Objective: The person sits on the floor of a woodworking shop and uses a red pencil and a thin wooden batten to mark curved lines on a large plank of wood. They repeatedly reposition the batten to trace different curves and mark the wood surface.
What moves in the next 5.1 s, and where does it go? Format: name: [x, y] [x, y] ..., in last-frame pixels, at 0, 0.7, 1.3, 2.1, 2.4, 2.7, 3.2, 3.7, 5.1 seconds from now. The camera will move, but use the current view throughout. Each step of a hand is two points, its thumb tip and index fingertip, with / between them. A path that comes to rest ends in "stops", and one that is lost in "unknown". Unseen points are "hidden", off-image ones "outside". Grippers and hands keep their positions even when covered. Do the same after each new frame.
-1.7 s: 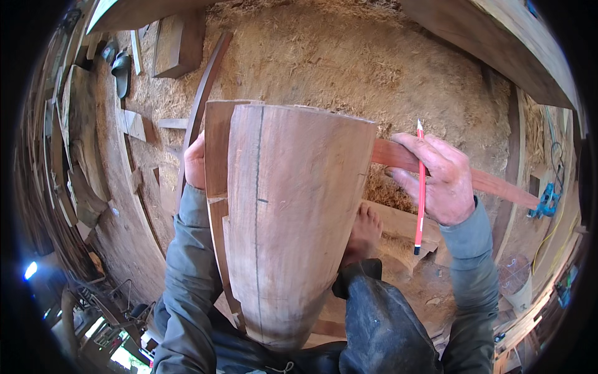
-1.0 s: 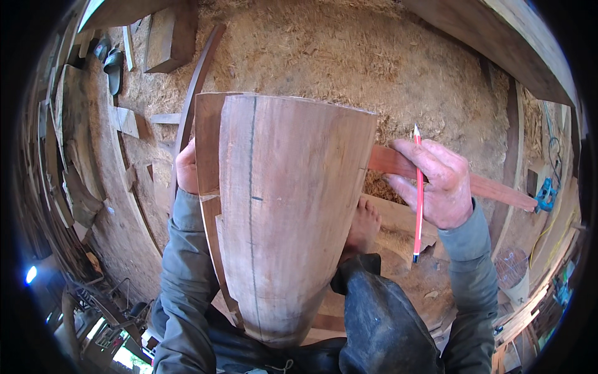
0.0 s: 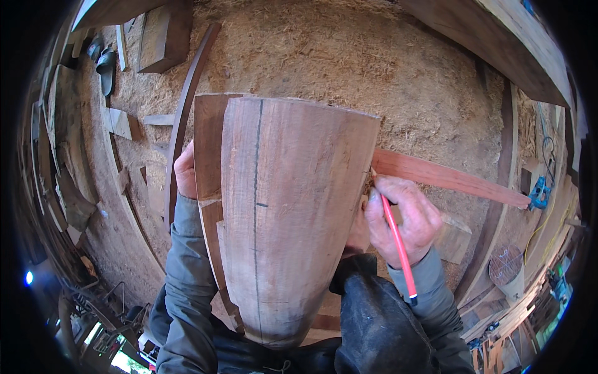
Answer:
red pencil: [396, 237] [388, 238] [455, 219] [533, 315] hidden hidden hidden hidden hidden
thin reddish wooden batten: [406, 166] [407, 165] [407, 166] [437, 115] hidden hidden hidden outside hidden
left hand: [182, 145]/[207, 129] [183, 145]/[208, 131] [184, 145]/[206, 130] [159, 240]/[168, 243] [175, 322]/[181, 325] [151, 318]/[160, 316] [131, 304]/[140, 303] [125, 273]/[131, 271] [28, 136]/[44, 161]
right hand: [377, 190]/[383, 178] [372, 191]/[379, 180] [424, 172]/[443, 145] [504, 279]/[566, 203] unknown

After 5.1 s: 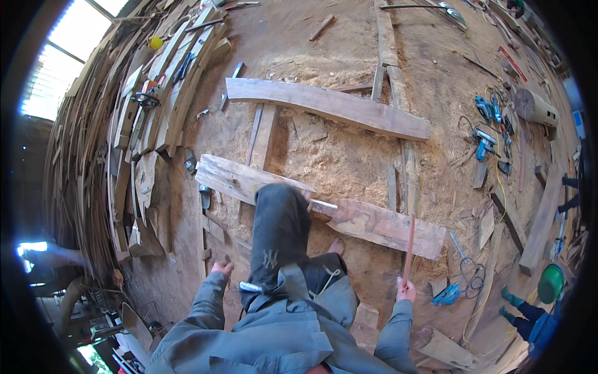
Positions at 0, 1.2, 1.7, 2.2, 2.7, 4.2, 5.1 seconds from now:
red pencil: hidden [377, 115] [417, 120] [380, 117] [342, 115] [388, 100] [390, 103]
thin reddish wooden batten: [409, 254] [364, 110] [390, 120] [343, 123] [341, 131] [371, 104] [374, 104]
dark wooden T-square: [257, 255] [257, 255] [257, 255] [257, 255] [261, 254] [323, 96] [330, 114]
left hand: [232, 265]/[230, 268] [312, 110]/[316, 115] [336, 194]/[340, 194] [299, 238]/[304, 237] [270, 228]/[277, 232] [354, 100]/[348, 105] [312, 120]/[311, 123]
right hand: [397, 278]/[398, 282] [370, 119]/[368, 109] [409, 123]/[411, 124] [361, 111]/[367, 110] [343, 127]/[348, 124] [379, 105]/[375, 96] [385, 106]/[380, 100]

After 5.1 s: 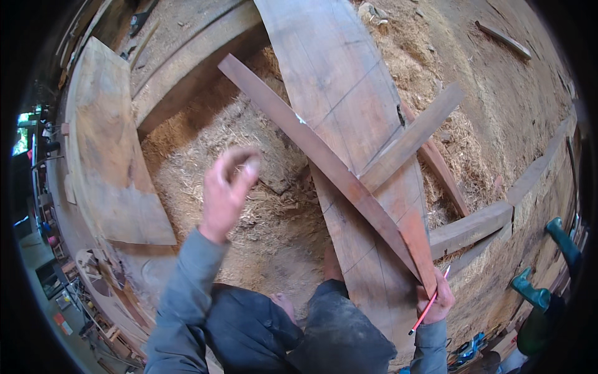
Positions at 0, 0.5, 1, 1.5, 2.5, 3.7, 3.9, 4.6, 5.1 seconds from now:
red pencil: [430, 302] [440, 301] [437, 300] [437, 293] [449, 285] [398, 308] [398, 297] [391, 287] [432, 284]
thin reddish wooden batten: [420, 254] [467, 245] [459, 254] [436, 233] [460, 223] [368, 254] [374, 249] [379, 230] [368, 216]
dark wooden T-square: [336, 171] [327, 156] [329, 155] [331, 157] [335, 145] [349, 154] stops
left hand: [255, 158]/[256, 154] [282, 100]/[287, 109] [284, 99]/[289, 108] [277, 115]/[289, 119] [290, 103]/[294, 111] [286, 163]/[308, 180] [297, 162]/[306, 175] [299, 149]/[301, 153] [279, 119]/[286, 126]
right hand: [421, 288]/[433, 268] [432, 283]/[444, 265] [435, 286]/[449, 265] [428, 277]/[448, 255] [437, 269]/[450, 250] [372, 295]/[400, 270] [382, 284]/[405, 263] [396, 263]/[398, 258] [425, 254]/[448, 243]

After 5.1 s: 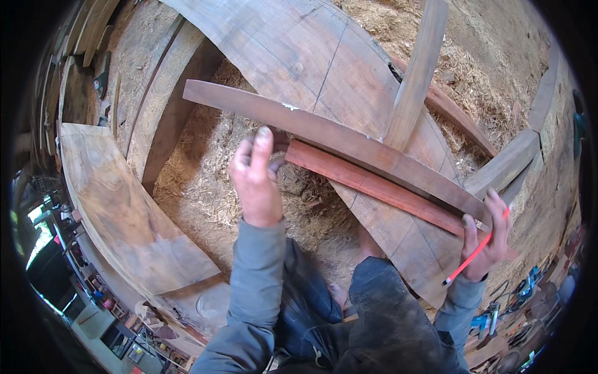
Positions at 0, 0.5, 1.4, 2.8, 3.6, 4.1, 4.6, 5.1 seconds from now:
red pencil: [477, 249] [465, 221] [466, 221] [469, 220] [467, 217] [470, 211] [450, 251] [450, 246]
dark wooden T-square: [350, 142] [328, 138] [331, 138] [335, 136] [333, 140] [337, 138] [357, 127] [357, 127]
left hand: [263, 129]/[275, 131] [265, 109]/[268, 109] [272, 107]/[270, 111] [275, 102]/[272, 108] [268, 102]/[268, 108] [261, 105]/[268, 110] [310, 152]/[309, 156] [313, 150]/[312, 157]
right hand: [465, 217]/[486, 200] [451, 212]/[460, 178] [453, 211]/[464, 179] [457, 208]/[466, 177] [454, 208]/[462, 175] [455, 205]/[471, 172] [447, 234]/[456, 225] [453, 225]/[460, 219]

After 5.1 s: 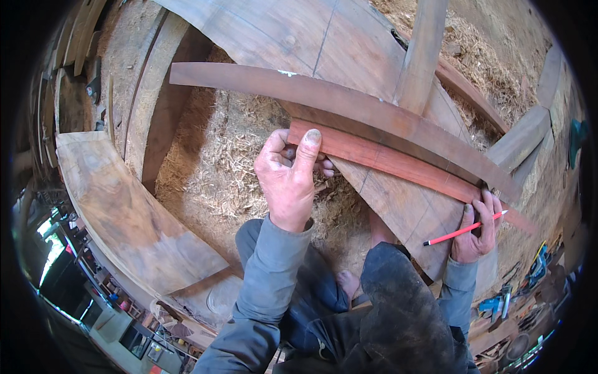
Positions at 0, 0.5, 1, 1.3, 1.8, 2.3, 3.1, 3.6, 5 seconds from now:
red pencil: [465, 229] [466, 227] [467, 227] [466, 227] [465, 227] [466, 227] [460, 222] [460, 210] [480, 261]
thin reddish wooden batten: [420, 173] [420, 172] [422, 171] [422, 170] [422, 170] [421, 169] [444, 178] [448, 171] [431, 173]
left hand: [314, 131]/[314, 139] [313, 128]/[316, 138] [315, 128]/[317, 136] [315, 128]/[316, 136] [314, 125]/[314, 137] [308, 124]/[310, 140] [303, 119]/[303, 126] [301, 105]/[303, 114] [319, 125]/[315, 130]
right hand: [468, 206]/[476, 200] [469, 204]/[475, 199] [470, 205]/[477, 198] [469, 204]/[476, 198] [468, 204]/[475, 199] [468, 204]/[476, 199] [462, 199]/[469, 194] [463, 191]/[468, 188] [483, 246]/[478, 205]

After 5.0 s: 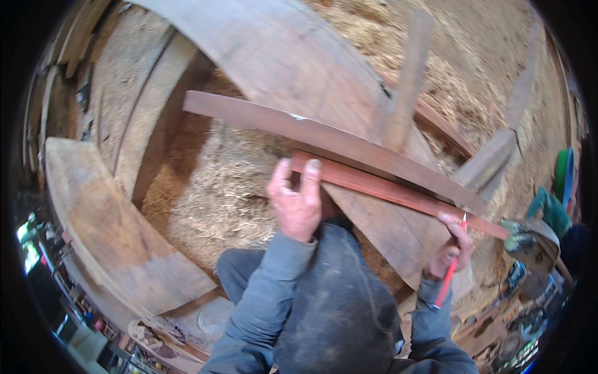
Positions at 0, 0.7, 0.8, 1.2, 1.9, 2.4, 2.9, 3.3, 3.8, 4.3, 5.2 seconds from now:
red pencil: [452, 263] [367, 192] [363, 188] [357, 184] [360, 179] [396, 218] [457, 240] [452, 238] [446, 236] [447, 255] [463, 237]
thin reddish wooden batten: [406, 196] [382, 186] [378, 189] [381, 187] [378, 182] [383, 186] [405, 192] [407, 194] [404, 197] [398, 219] [405, 248]
left hand: [314, 158]/[309, 162] [328, 164]/[322, 163] [329, 165]/[324, 163] [333, 168]/[326, 165] [333, 166]/[324, 165] [327, 161]/[319, 168] [322, 160]/[316, 164] [314, 157]/[311, 161] [301, 159]/[304, 163] [309, 190]/[311, 193] [303, 162]/[296, 109]
right hand: [453, 250]/[447, 219] [329, 168]/[327, 156] [321, 168]/[321, 156] [320, 160]/[320, 152] [321, 158]/[324, 152] [385, 216]/[383, 189] [449, 220]/[455, 211] [440, 219]/[454, 211] [435, 220]/[448, 212] [436, 240]/[446, 234] [447, 224]/[459, 212]

